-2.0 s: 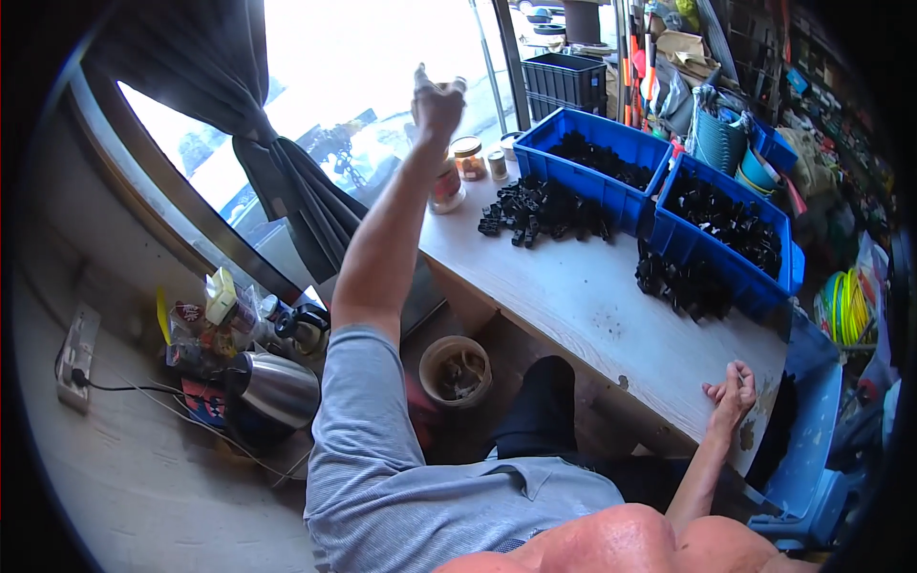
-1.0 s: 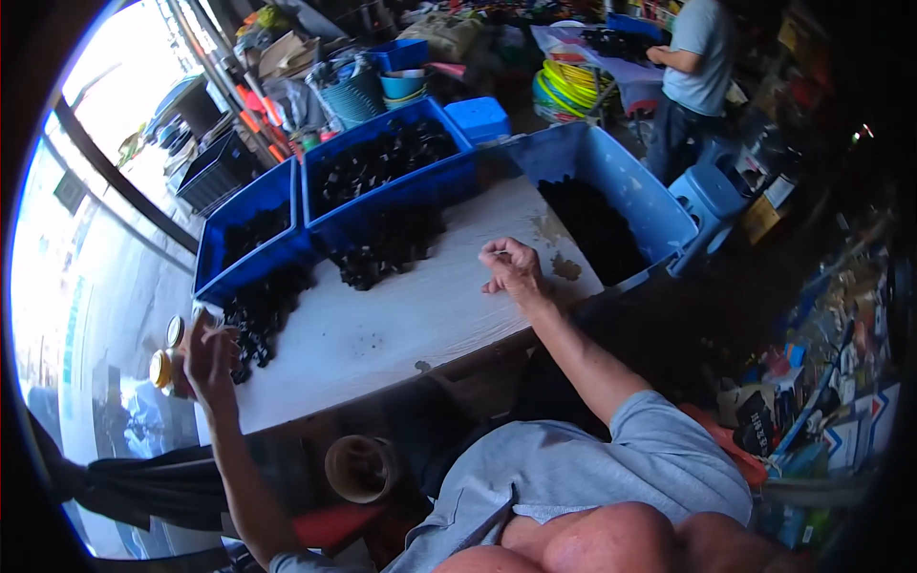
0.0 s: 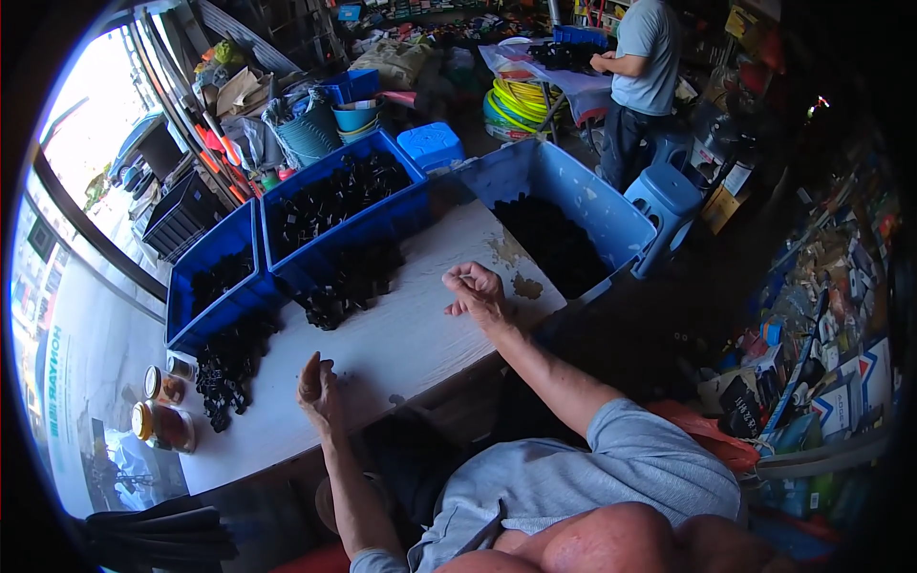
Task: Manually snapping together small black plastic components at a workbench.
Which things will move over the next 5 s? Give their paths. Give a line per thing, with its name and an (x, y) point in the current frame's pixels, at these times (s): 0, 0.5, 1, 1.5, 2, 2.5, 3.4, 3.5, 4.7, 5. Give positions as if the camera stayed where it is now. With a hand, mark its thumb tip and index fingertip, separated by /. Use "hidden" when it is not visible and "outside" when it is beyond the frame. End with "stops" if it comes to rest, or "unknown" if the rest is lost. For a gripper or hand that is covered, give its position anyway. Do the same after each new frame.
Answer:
left hand: (324, 364)/(315, 352) (233, 316)/(201, 305) (132, 305)/(105, 303) (91, 336)/(70, 341) (220, 341)/(202, 314) (328, 349)/(286, 319) (348, 325)/(324, 303) (348, 325)/(323, 303) (348, 325)/(328, 307) (347, 327)/(328, 309)

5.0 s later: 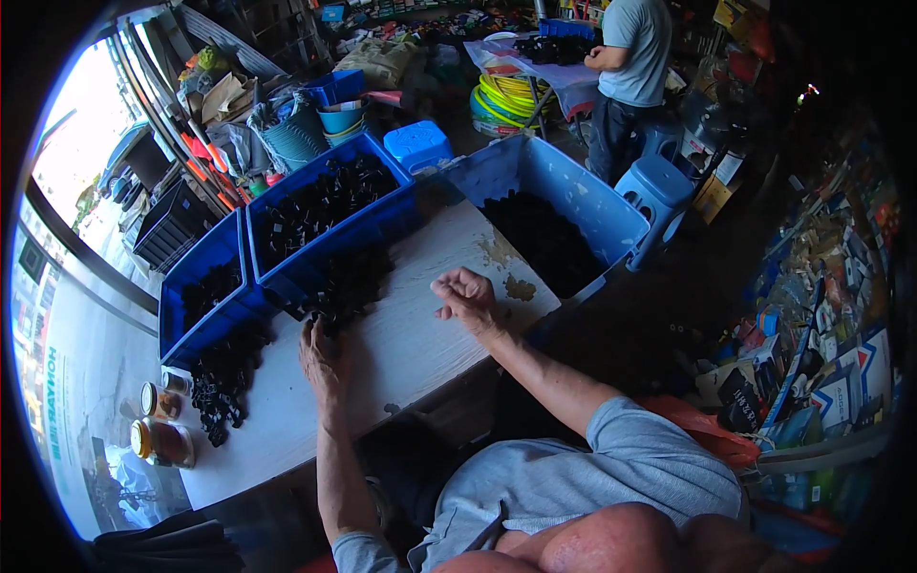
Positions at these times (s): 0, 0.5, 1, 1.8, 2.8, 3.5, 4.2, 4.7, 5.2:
small black plastic insert: hidden hidden hidden (278, 401) (315, 384) (327, 378) (373, 346) (387, 338) (437, 249)
black rectangular plastic housing: hidden hidden hidden hidden hidden (384, 325) (384, 336) (390, 334) (437, 249)
left hand: (337, 336)/(317, 319) (288, 362)/(271, 352) (253, 412)/(244, 409) (282, 413)/(276, 408) (316, 396)/(307, 389) (327, 391)/(317, 378) (363, 352)/(364, 338) (380, 360)/(380, 335) (268, 393)/(264, 393)
right hand: (430, 290)/(433, 290) (445, 274)/(446, 277) (446, 275)/(447, 280) (431, 276)/(437, 277) (361, 305)/(371, 299) (392, 326)/(395, 313) (391, 345)/(386, 330) (393, 344)/(389, 333) (433, 264)/(442, 254)

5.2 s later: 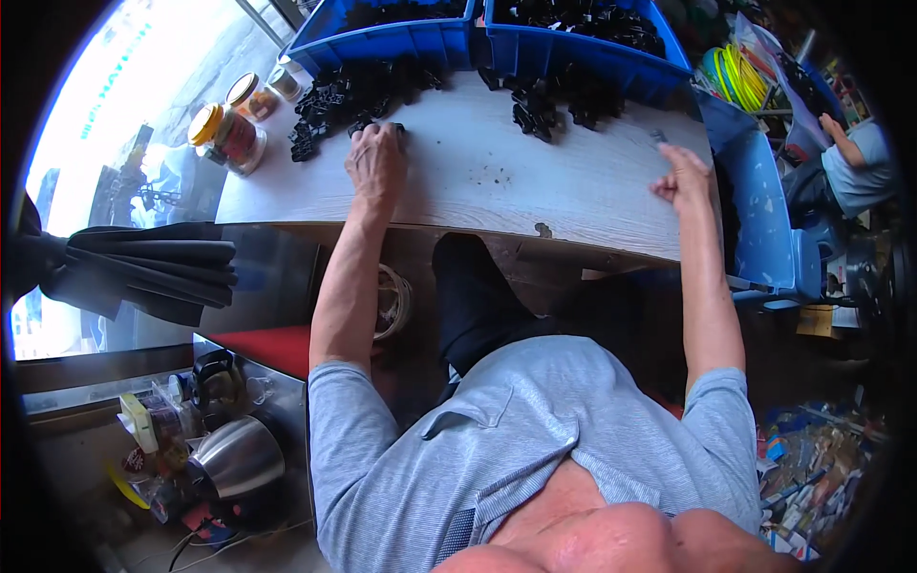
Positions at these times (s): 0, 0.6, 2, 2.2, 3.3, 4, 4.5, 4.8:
small black plastic insert: (397, 130) (413, 149) (539, 164) (538, 167) hidden hidden hidden hidden
small black plastic insert: (358, 125) (358, 125) (358, 125) (358, 125) (406, 124) (401, 115) (499, 138) (537, 157)
black rectangular plastic housing: hidden hidden hidden hidden hidden (570, 120) (546, 150) (549, 161)
left hand: (396, 137)/(389, 135) (394, 142)/(405, 122) (527, 172)/(535, 155) (525, 175)/(533, 160) (397, 130)/(395, 125) (401, 124)/(393, 117) (485, 148)/(493, 129) (523, 161)/(537, 147)
right hand: (650, 147)/(656, 146) (562, 133)/(569, 137) (549, 177)/(546, 159) (549, 178)/(546, 162) (663, 135)/(667, 140) (548, 124)/(564, 115) (557, 159)/(563, 152) (555, 172)/(554, 157)

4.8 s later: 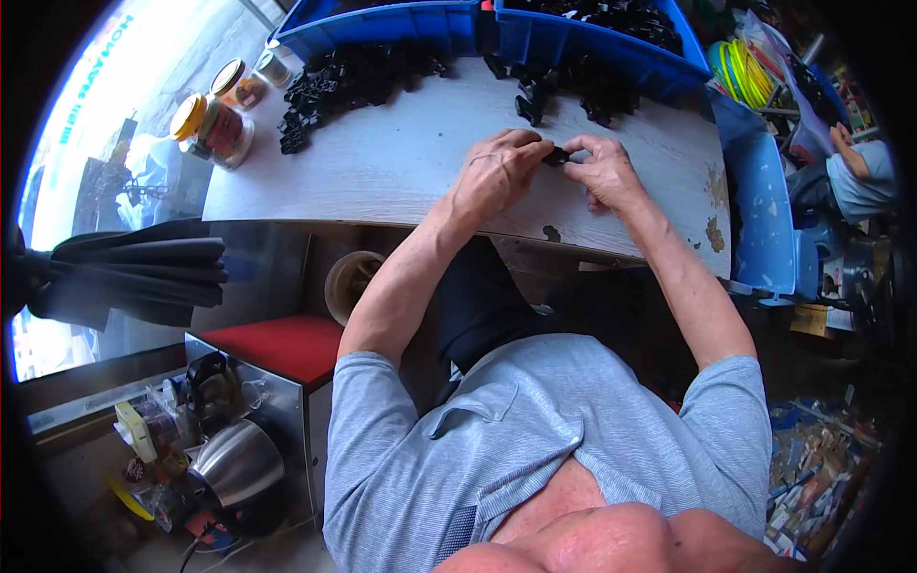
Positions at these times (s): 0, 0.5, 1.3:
left hand: (534, 156)/(549, 142) (544, 159)/(562, 145) (318, 128)/(303, 114)

